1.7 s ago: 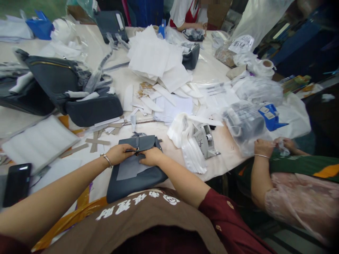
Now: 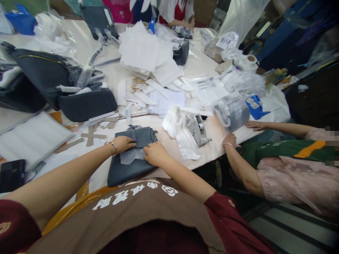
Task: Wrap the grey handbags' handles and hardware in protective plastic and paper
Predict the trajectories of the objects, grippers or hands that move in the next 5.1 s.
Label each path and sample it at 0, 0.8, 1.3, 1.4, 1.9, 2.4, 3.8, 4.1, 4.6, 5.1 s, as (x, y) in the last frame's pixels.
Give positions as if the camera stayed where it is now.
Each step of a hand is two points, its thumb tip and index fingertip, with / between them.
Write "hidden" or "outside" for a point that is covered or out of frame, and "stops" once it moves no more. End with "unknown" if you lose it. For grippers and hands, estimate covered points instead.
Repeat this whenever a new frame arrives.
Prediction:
right hand: (144, 156)/(146, 152) (139, 161)/(141, 158) (140, 162)/(141, 158) (140, 162)/(141, 158) (140, 162)/(141, 158) (139, 161)/(141, 158) (141, 162)/(142, 159) (142, 162)/(143, 158) (142, 163)/(143, 159) (143, 165)/(142, 163)

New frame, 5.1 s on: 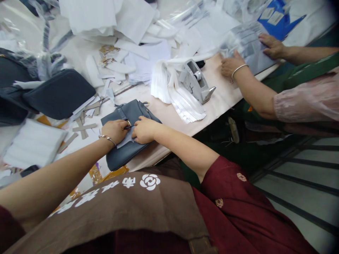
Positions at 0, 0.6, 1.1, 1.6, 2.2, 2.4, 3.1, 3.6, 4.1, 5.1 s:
left hand: (128, 128)/(130, 127) (125, 130)/(129, 129) (127, 130)/(130, 129) (125, 125)/(123, 124) (126, 128)/(127, 126) (124, 131)/(128, 129) (128, 133)/(131, 132) (127, 134)/(132, 132) (126, 134)/(131, 132) (125, 129)/(125, 127)

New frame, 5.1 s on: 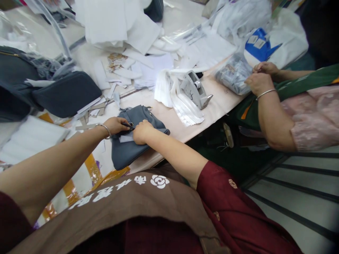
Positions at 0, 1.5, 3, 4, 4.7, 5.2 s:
grey flap handbag: (136, 136) (135, 137) (132, 139) (132, 138) (130, 140) (128, 141)
left hand: (130, 129)/(129, 127) (130, 132)/(132, 131) (131, 134)/(133, 136) (130, 132)/(131, 135) (124, 137)/(132, 132) (113, 133)/(111, 138)
right hand: (134, 137)/(135, 135) (122, 144)/(132, 138) (128, 145)/(135, 141) (127, 144)/(136, 140) (131, 135)/(131, 130) (130, 133)/(130, 132)

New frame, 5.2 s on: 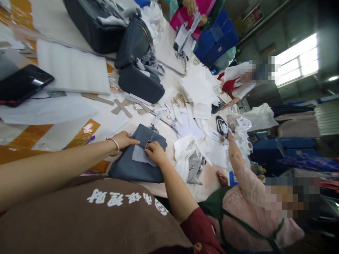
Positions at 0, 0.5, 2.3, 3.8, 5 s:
grey flap handbag: (139, 155) (141, 155) (144, 156) (146, 160) (143, 163)
thin protective paper sheet: (141, 155) (141, 155) (137, 156) (152, 159) (142, 156)
left hand: (141, 142)/(132, 138) (146, 146)/(141, 147) (134, 155)/(131, 141) (150, 164)/(144, 162) (130, 158)/(125, 149)

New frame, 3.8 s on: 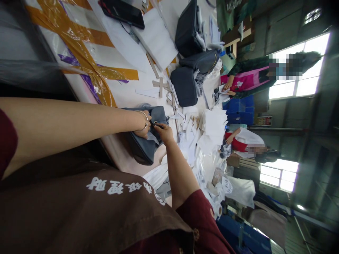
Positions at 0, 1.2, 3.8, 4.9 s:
grey flap handbag: (146, 134) (145, 132) (161, 136) (176, 143)
thin protective paper sheet: (151, 138) (146, 127) hidden hidden
left hand: (148, 138)/(144, 133) (145, 114)/(145, 106) (153, 117)/(162, 113) (168, 140)/(170, 137)
right hand: (154, 126)/(155, 125) (153, 128)/(151, 125) (161, 154)/(170, 149) (183, 169)/(186, 162)

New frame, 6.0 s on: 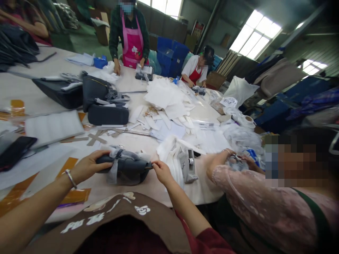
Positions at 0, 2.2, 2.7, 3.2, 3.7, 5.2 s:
grey flap handbag: (126, 168) (134, 162) (130, 154) (125, 154) (117, 153) (112, 161)
small brown paper piece: hidden hidden (145, 111) (128, 129) (123, 131) hidden
right hand: (153, 163)/(151, 163) (207, 159)/(205, 158) (200, 141)/(198, 144) unknown

